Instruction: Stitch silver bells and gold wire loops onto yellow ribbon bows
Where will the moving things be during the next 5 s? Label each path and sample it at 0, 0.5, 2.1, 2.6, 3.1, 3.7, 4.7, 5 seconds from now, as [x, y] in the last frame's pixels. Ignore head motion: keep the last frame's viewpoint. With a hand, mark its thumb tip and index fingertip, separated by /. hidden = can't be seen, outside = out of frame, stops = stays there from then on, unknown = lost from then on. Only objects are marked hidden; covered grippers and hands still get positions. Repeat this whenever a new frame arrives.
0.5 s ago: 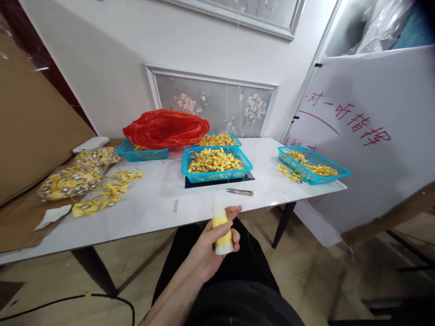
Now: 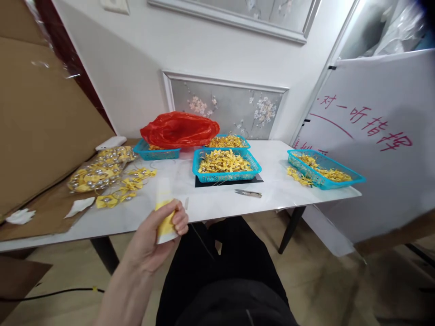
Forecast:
cone spool of yellow thread: [165, 214] [175, 211] [200, 259] [203, 262] [182, 256] [183, 248] [184, 258] [187, 261]
metal thread snips: [249, 193] [249, 193] [249, 193] [249, 193] [249, 193] [244, 190] [207, 246] [208, 248]
length of yellow thread: [207, 186] [241, 242] [273, 221] [278, 223] [252, 247] [257, 246] [256, 251] [257, 252]
left hand: [184, 204]/[180, 210] [198, 205]/[192, 217] [207, 241]/[211, 246] [209, 245]/[212, 247] [194, 235]/[198, 237] [184, 225]/[200, 215] [174, 237]/[193, 224] [177, 239]/[187, 229]

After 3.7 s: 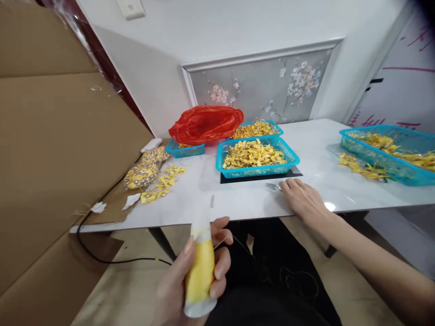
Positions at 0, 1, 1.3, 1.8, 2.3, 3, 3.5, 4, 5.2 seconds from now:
cone spool of yellow thread: [200, 261] [201, 272] [207, 275] [193, 261] [206, 254] [100, 220] [111, 195] [105, 191] [105, 191]
metal thread snips: [275, 187] [226, 264] [227, 266] [298, 185] [318, 186] stops
length of yellow thread: [294, 279] [293, 278] [294, 280] [287, 280] [270, 291] [219, 270] [220, 250] [241, 275] [296, 277]
left hand: [198, 238]/[220, 222] [192, 245]/[212, 231] [196, 246]/[206, 237] [177, 235]/[201, 225] [187, 233]/[206, 225] [77, 212]/[90, 207] [101, 188]/[97, 187] [127, 206]/[122, 200] [261, 249]/[259, 241]
right hand: [280, 191]/[281, 195] [230, 265]/[236, 294] [221, 272]/[233, 289] [304, 192]/[300, 192] [293, 191]/[290, 186] [221, 231]/[233, 243] [226, 237]/[236, 249] [226, 216]/[231, 232] unknown

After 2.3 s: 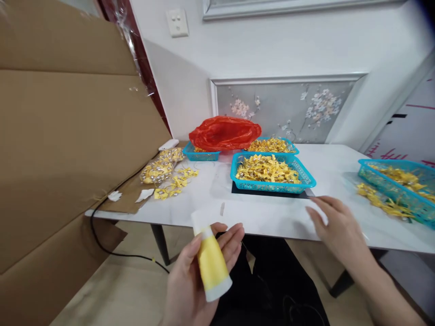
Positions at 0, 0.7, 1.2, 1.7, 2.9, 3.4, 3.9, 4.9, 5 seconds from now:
cone spool of yellow thread: [211, 258] [117, 205] [128, 183] [124, 179] stops
length of yellow thread: [289, 306] [231, 275] [232, 255] [260, 283] [304, 303] [309, 303] [317, 299] [270, 251] [273, 254]
left hand: [206, 231]/[226, 227] [108, 194]/[118, 191] [125, 175]/[121, 174] [153, 196]/[150, 189] [266, 265]/[265, 256] [273, 292]/[271, 280] [262, 268]/[262, 276] [248, 219]/[254, 228] [247, 215]/[251, 228]
right hand: [310, 209]/[307, 203] [237, 235]/[246, 250] [241, 243]/[248, 258] [249, 221]/[250, 238] unknown

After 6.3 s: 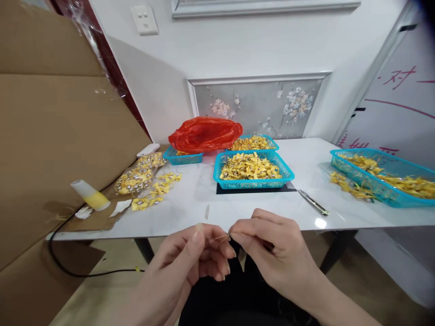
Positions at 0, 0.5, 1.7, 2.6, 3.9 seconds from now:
length of yellow thread: [223, 237] [230, 244] [242, 250] [238, 259] [237, 251]
left hand: [211, 228]/[229, 242] [231, 247]/[230, 238] [239, 242]/[235, 266] [229, 263]/[237, 264] [229, 253]/[230, 267]
right hand: [238, 231]/[231, 242] [236, 240]/[232, 256] [246, 255]/[234, 248] [251, 251]/[243, 262] [245, 249]/[238, 258]

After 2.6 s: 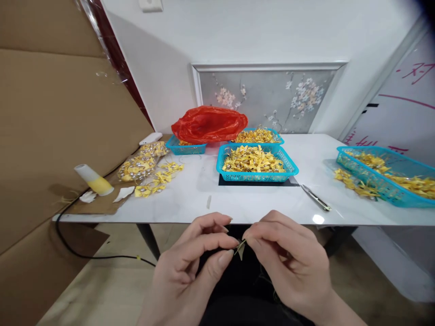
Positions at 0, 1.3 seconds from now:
left hand: [231, 249]/[239, 250] [231, 239]/[233, 253]

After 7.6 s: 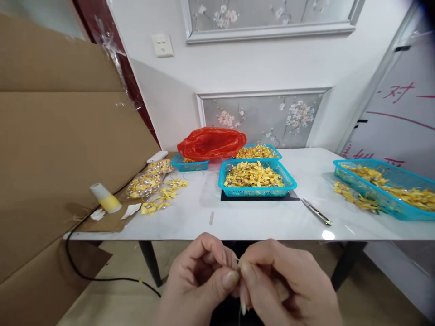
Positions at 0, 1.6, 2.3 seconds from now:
left hand: [239, 271]/[226, 272] [244, 259]/[227, 270] [238, 264]/[226, 271]
right hand: [248, 263]/[245, 293] [241, 259]/[240, 276] [235, 259]/[231, 277]

